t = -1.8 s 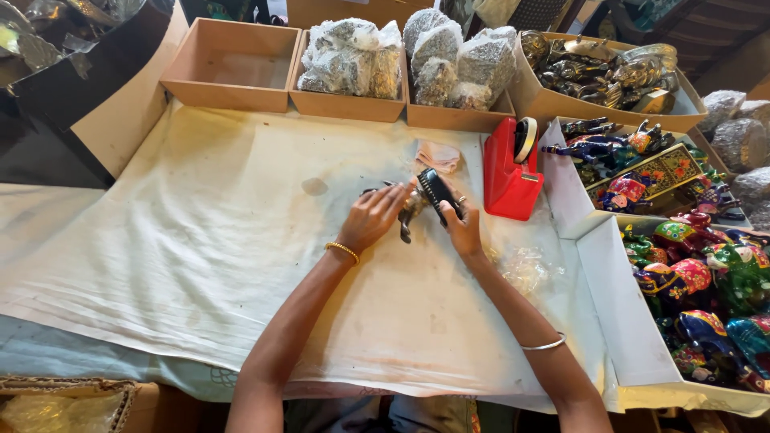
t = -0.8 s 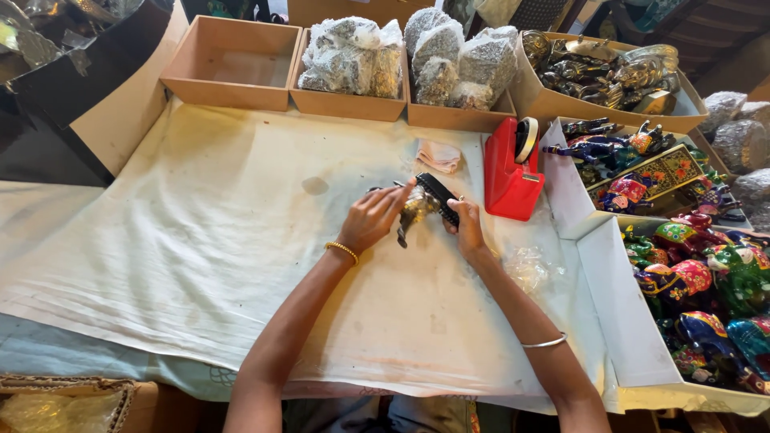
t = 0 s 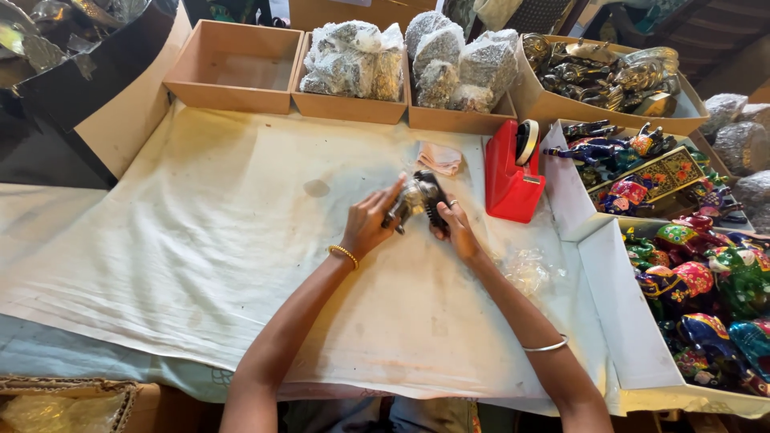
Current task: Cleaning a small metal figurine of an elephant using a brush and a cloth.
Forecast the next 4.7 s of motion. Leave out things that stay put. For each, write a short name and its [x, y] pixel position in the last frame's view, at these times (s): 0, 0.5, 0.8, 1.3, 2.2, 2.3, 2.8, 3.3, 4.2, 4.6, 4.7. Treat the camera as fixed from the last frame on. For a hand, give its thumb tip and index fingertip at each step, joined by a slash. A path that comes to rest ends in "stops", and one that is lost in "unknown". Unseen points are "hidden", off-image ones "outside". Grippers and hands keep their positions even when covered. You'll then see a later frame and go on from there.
dark metal elephant figurine: [405, 201] [404, 199] [411, 213] [409, 216] [402, 211] [401, 210] [396, 210] stops
black brush: [433, 201] [434, 203] [440, 202] [436, 201] [433, 203] [431, 205] [417, 209] [425, 203] [418, 210] [428, 202] [419, 208]
left hand: [395, 213]/[402, 175] [394, 210]/[401, 174] [399, 217]/[412, 187] [404, 211]/[419, 189] [399, 209]/[417, 187] [397, 208]/[414, 184] [389, 206]/[409, 177] [375, 235]/[402, 184] [397, 242]/[381, 202] [409, 236]/[388, 198] [409, 236]/[389, 199]
right hand: [441, 201]/[430, 193] [444, 202]/[428, 195] [455, 199]/[444, 202] [443, 203]/[433, 188] [432, 210]/[442, 183] [428, 214]/[442, 186] [416, 222]/[435, 187] [425, 218]/[441, 182] [423, 226]/[423, 188] [429, 219]/[449, 177] [421, 225]/[428, 185]

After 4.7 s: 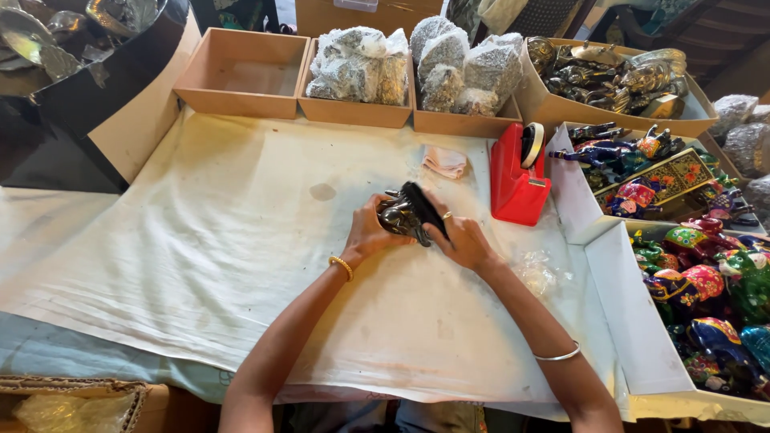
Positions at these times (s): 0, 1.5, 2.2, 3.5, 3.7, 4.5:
black brush: [423, 210] [405, 205] [412, 186] [389, 193] [406, 188] [429, 187]
left hand: [414, 239]/[394, 202] [413, 238]/[387, 194] [409, 233]/[354, 172] [412, 231]/[359, 168] [412, 232]/[360, 167] [407, 232]/[373, 167]
right hand: [426, 227]/[433, 188] [415, 213]/[412, 191] [425, 187]/[413, 171] [402, 191]/[387, 178] [419, 187]/[406, 175] [445, 194]/[434, 176]

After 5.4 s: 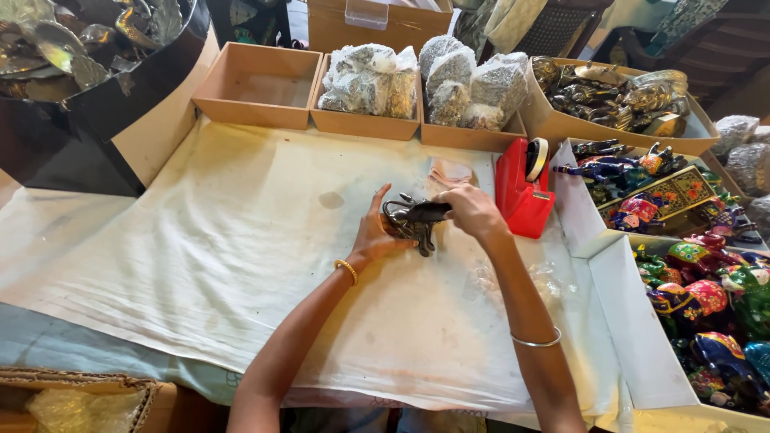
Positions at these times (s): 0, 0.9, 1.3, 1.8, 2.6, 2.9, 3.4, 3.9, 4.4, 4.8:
dark metal elephant figurine: [409, 224] [402, 220] [402, 220] [403, 220] [403, 224] [406, 207] [410, 212] [400, 210] stops
black brush: [430, 212] [416, 201] [416, 203] [422, 218] [401, 207] [396, 215] [419, 199] [412, 207] [395, 210] [402, 210]
left hand: [414, 243]/[388, 181] [417, 242]/[390, 181] [417, 243]/[389, 182] [416, 242]/[388, 183] [418, 237]/[390, 183] [411, 230]/[384, 180] [418, 231]/[404, 194] [414, 225]/[406, 196] [405, 225]/[386, 180] [405, 223]/[385, 182]
right hand: [450, 215]/[431, 201] [417, 215]/[431, 188] [419, 220]/[434, 193] [427, 234]/[435, 227] [412, 226]/[409, 204] [403, 236]/[397, 200] [424, 219]/[420, 175] [424, 232]/[415, 189] [404, 229]/[397, 190] [411, 229]/[404, 194]

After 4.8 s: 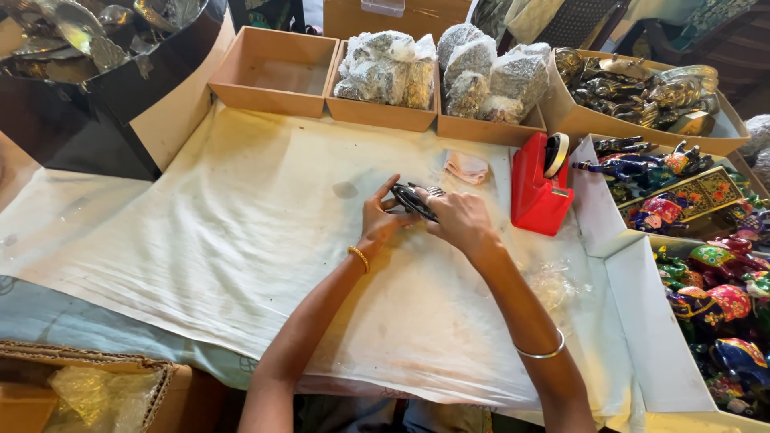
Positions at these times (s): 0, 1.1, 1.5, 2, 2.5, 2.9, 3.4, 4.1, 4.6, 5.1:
dark metal elephant figurine: [411, 202] [407, 201] [415, 202] [421, 207] [418, 206] [425, 207] [418, 208] [426, 205] stops
black brush: [415, 203] [409, 206] [438, 192] [436, 194] [436, 203] [456, 192] [427, 198] [457, 192] [447, 185] [434, 185]
left hand: [418, 217]/[399, 174] [418, 221]/[403, 177] [422, 216]/[404, 182] [428, 227]/[414, 183] [426, 226]/[408, 179] [428, 226]/[403, 171] [427, 229]/[410, 182] [427, 224]/[419, 191] [418, 198]/[418, 193] [416, 196]/[417, 192]
right hand: [424, 223]/[418, 187] [419, 222]/[412, 190] [436, 200]/[444, 169] [434, 202]/[443, 184] [437, 213]/[448, 210] [453, 197]/[461, 194] [429, 208]/[435, 195] [457, 201]/[467, 185] [468, 188]/[452, 168] [454, 186]/[442, 168]

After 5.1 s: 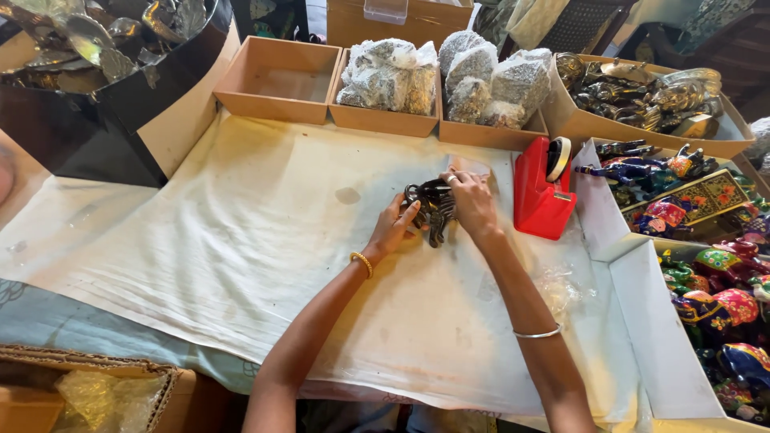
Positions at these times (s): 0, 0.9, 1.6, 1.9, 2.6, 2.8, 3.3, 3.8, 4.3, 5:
black brush: [436, 190] [451, 194] [452, 196] [447, 200] [447, 204] [455, 200] [457, 198] [457, 207] [463, 203] [452, 206]
left hand: [418, 202]/[419, 197] [425, 204]/[419, 200] [421, 205]/[414, 200] [425, 225]/[407, 181] [420, 229]/[416, 189] [422, 235]/[420, 189] [431, 228]/[424, 193] [432, 219]/[420, 195] [434, 212]/[422, 197] [433, 209]/[419, 196]
right hand: [455, 191]/[444, 173] [480, 211]/[460, 174] [464, 215]/[467, 185] [450, 214]/[465, 186] [448, 221]/[467, 190] [455, 214]/[477, 185] [462, 212]/[476, 184] [459, 221]/[466, 192] [463, 215]/[481, 187] [456, 216]/[463, 193]

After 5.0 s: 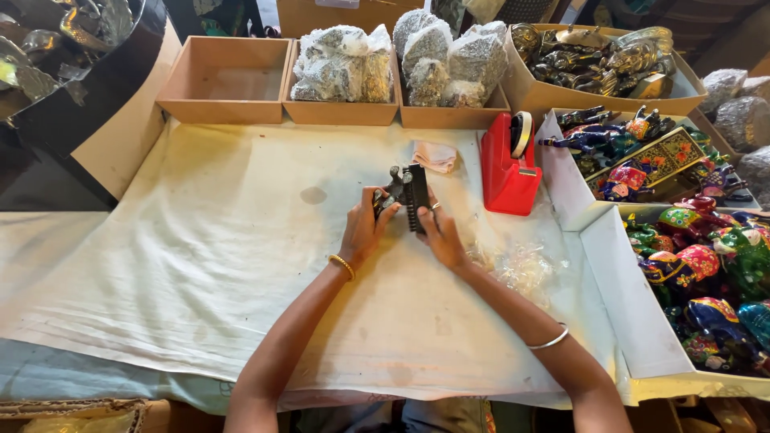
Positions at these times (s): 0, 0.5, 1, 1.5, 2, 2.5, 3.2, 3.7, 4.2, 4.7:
dark metal elephant figurine: [391, 194] [395, 196] [389, 189] [399, 193] [387, 191] [382, 192] stops
black brush: [416, 197] [422, 195] [413, 206] [415, 200] [417, 202] [400, 211] [401, 200] [394, 204] [393, 208] [379, 221]
left hand: [396, 203]/[381, 192] [401, 209]/[385, 194] [390, 197]/[374, 190] [405, 204]/[388, 189] [390, 195]/[376, 185] [378, 187]/[371, 188] [369, 182]/[365, 186] [358, 178]/[359, 186] [370, 181]/[367, 194] [361, 179]/[364, 197]
right hand: [421, 208]/[426, 183] [434, 198]/[422, 187] [421, 215]/[424, 192] [429, 211]/[423, 196] [428, 213]/[433, 189] [402, 231]/[414, 193] [404, 220]/[417, 180] [400, 229]/[410, 188] [398, 232]/[413, 206] [400, 219]/[385, 194]

